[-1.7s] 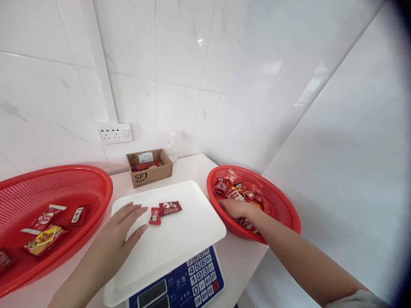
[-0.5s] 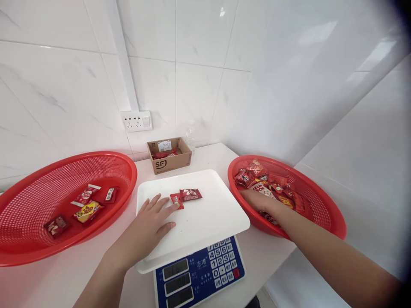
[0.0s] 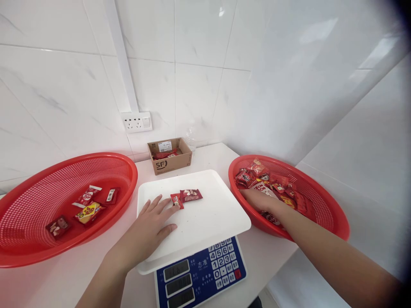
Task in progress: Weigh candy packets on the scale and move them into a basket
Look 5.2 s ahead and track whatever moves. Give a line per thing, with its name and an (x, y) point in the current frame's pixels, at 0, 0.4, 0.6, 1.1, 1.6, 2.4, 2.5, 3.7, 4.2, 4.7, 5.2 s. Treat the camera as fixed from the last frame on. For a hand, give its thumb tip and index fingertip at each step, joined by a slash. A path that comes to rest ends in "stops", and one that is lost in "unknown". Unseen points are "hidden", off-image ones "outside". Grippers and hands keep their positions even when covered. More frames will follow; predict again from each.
dark red candy packet: hidden (243, 185) (245, 179) (220, 192) (179, 229) (190, 216) (189, 217) stops
left hand: (174, 223)/(180, 207) (174, 222)/(179, 205) (174, 222)/(179, 205) (176, 218)/(180, 199) (180, 216)/(185, 209) (184, 226)/(186, 207) (185, 226)/(186, 206) (168, 214)/(169, 195) (170, 219)/(171, 198) unknown
right hand: (241, 202)/(233, 198) (239, 189)/(234, 187) (243, 181)/(241, 178) (227, 202)/(228, 196) (191, 232)/(192, 230) (199, 222)/(186, 211) (197, 222)/(184, 212) (244, 201)/(243, 202) unknown

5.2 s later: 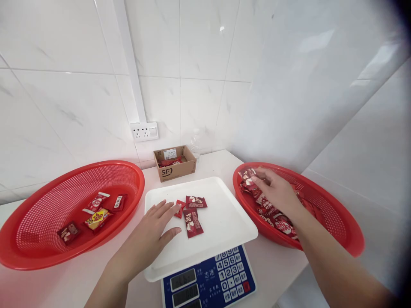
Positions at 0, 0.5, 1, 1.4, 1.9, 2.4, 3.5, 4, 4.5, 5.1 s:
dark red candy packet: (249, 182) (210, 210) (210, 210) (210, 210) (210, 210) (210, 210) (203, 217) stops
dark red candy packet: (250, 176) (211, 217) (211, 218) (183, 226) (160, 207) (162, 208) (163, 207) stops
left hand: (177, 227)/(180, 206) (185, 235)/(188, 211) (187, 234)/(190, 209) (186, 230)/(189, 230) (161, 207)/(159, 206) (163, 208)/(161, 206) (164, 209)/(164, 208) stops
right hand: (252, 178)/(250, 174) (219, 224)/(209, 213) (220, 221)/(214, 224) (211, 225)/(203, 215) (214, 228)/(205, 212) (212, 229)/(203, 213) (204, 209)/(201, 201) (190, 211)/(185, 206) (197, 205)/(192, 208) (204, 207)/(189, 202)

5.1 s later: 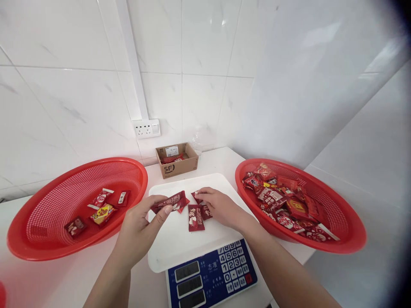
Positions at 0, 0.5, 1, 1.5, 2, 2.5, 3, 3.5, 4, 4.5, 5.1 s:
dark red candy packet: (198, 197) (200, 195) (199, 197) (207, 193) (204, 194) (202, 195) stops
dark red candy packet: (170, 204) (171, 204) (170, 203) (170, 203) (169, 203) (169, 203) (168, 202) (213, 255) (279, 213) stops
left hand: (170, 205)/(169, 203) (172, 205)/(172, 204) (171, 205)/(171, 203) (170, 204)/(170, 202) (170, 204)/(170, 201) (169, 203)/(169, 202) (169, 203)/(169, 201) (214, 260)/(222, 256) (186, 213)/(199, 207) (182, 203)/(191, 196) (184, 207)/(191, 200)
right hand: (207, 202)/(192, 197) (210, 204)/(195, 201) (206, 203)/(191, 199) (178, 218)/(179, 215) (195, 206)/(175, 200) (202, 201)/(182, 201) (205, 196)/(191, 195) (209, 273)/(192, 225) (270, 212)/(260, 199) (274, 213)/(262, 202) (274, 218)/(262, 205)

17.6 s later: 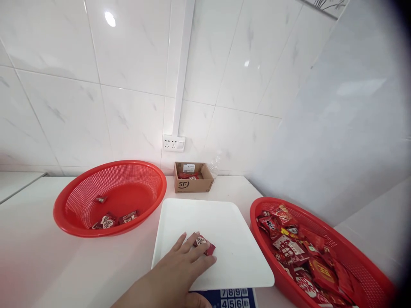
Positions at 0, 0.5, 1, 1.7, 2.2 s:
red and white candy packet: (204, 245) (188, 224) (189, 223) stops
left hand: outside/(219, 258) (198, 261)/(198, 231) (193, 255)/(197, 235) (191, 253)/(199, 232) (190, 250)/(199, 228)

